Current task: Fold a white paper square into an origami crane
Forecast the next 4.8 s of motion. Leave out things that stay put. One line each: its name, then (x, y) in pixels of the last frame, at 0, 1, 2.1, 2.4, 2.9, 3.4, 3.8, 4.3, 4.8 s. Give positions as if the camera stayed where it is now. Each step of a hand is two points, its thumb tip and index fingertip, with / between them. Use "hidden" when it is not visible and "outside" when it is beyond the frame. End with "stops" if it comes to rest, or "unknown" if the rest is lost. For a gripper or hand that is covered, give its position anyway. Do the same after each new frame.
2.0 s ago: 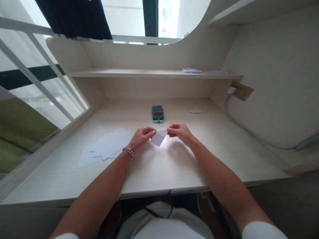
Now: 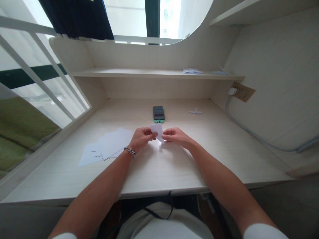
white folded paper square: (158, 132) (160, 137) (158, 139) (157, 140) (157, 139) (157, 140) (158, 141) (157, 141) (156, 133)

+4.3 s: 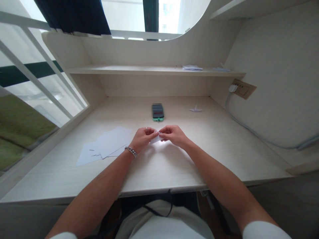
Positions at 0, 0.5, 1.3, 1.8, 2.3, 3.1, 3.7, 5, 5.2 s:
white folded paper square: (156, 139) (155, 132) (154, 132) (155, 132) (155, 133) (155, 135) (154, 137) (150, 132) (154, 133)
left hand: (161, 133)/(158, 135) (161, 132)/(158, 133) (159, 131)/(156, 130) (161, 133)/(157, 131) (159, 131)/(156, 131) (160, 134)/(158, 133) (160, 132)/(157, 135) (152, 125)/(148, 129) (155, 127)/(152, 130)
right hand: (157, 135)/(158, 134) (159, 133)/(159, 133) (158, 134)/(157, 132) (158, 134)/(159, 134) (160, 134)/(160, 133) (158, 135)/(160, 136) (156, 135)/(160, 137) (163, 130)/(165, 133) (159, 132)/(161, 136)

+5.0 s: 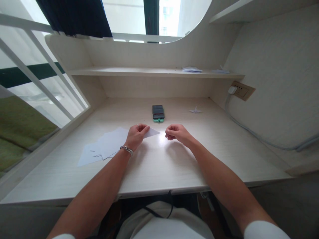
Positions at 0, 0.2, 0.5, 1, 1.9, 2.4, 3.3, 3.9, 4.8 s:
white folded paper square: (151, 133) (154, 134) (155, 134) (155, 137) (155, 136) (159, 139) (162, 135) (163, 136) (164, 137)
left hand: (152, 126)/(149, 129) (156, 128)/(153, 131) (155, 128)/(154, 131) (157, 130)/(156, 133) (156, 130)/(153, 133) (161, 132)/(159, 135) (160, 131)/(158, 134) (158, 135)/(159, 135) (161, 137)/(160, 139)
right hand: (163, 131)/(166, 134) (160, 133)/(162, 136) (161, 133)/(164, 137) (159, 137)/(161, 139) (163, 137)/(163, 138) (161, 135)/(161, 136) (164, 127)/(166, 129) (166, 127)/(169, 129) (165, 128)/(168, 131)

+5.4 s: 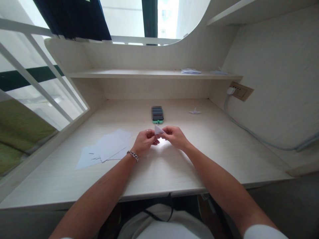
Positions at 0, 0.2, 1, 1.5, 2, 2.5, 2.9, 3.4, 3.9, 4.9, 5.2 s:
left hand: (162, 135)/(159, 137) (161, 135)/(159, 134) (157, 129)/(157, 127) (156, 129)/(157, 126) (156, 128)/(155, 124) (156, 129)/(156, 126) (157, 129)/(156, 125) (157, 130)/(159, 126) (158, 132)/(157, 126) (158, 131)/(159, 126) (158, 131)/(160, 126)

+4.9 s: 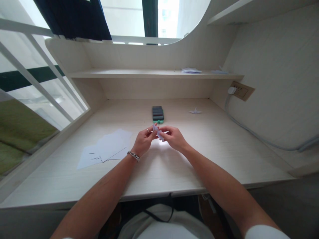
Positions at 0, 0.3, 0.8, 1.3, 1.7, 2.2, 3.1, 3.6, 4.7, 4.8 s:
white folded paper square: (157, 131) (157, 131) (162, 131) (163, 134) (164, 136) (162, 134) (159, 132) (159, 132) (159, 135) (160, 135)
left hand: (159, 130)/(160, 126) (159, 131)/(160, 126) (158, 130)/(159, 124) (159, 132)/(159, 130) (160, 134)/(159, 133) (159, 132)/(156, 133) (160, 133)/(158, 126) (161, 133)/(159, 127) (162, 134)/(157, 129) (162, 134)/(157, 128)
right hand: (158, 132)/(157, 131) (158, 133)/(157, 131) (163, 131)/(160, 131) (165, 133)/(159, 130) (162, 135)/(160, 132) (160, 133)/(160, 128) (160, 129)/(159, 123) (160, 129)/(157, 125) (159, 131)/(158, 132) (159, 131)/(159, 134)

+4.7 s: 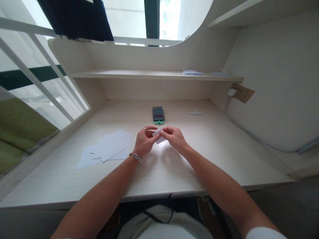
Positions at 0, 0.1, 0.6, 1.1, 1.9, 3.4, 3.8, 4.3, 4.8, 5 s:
left hand: (163, 134)/(158, 129) (163, 134)/(157, 129) (164, 136)/(159, 131) (164, 137)/(161, 132) (161, 133)/(158, 137) (164, 139)/(160, 142) (160, 133)/(158, 135) stops

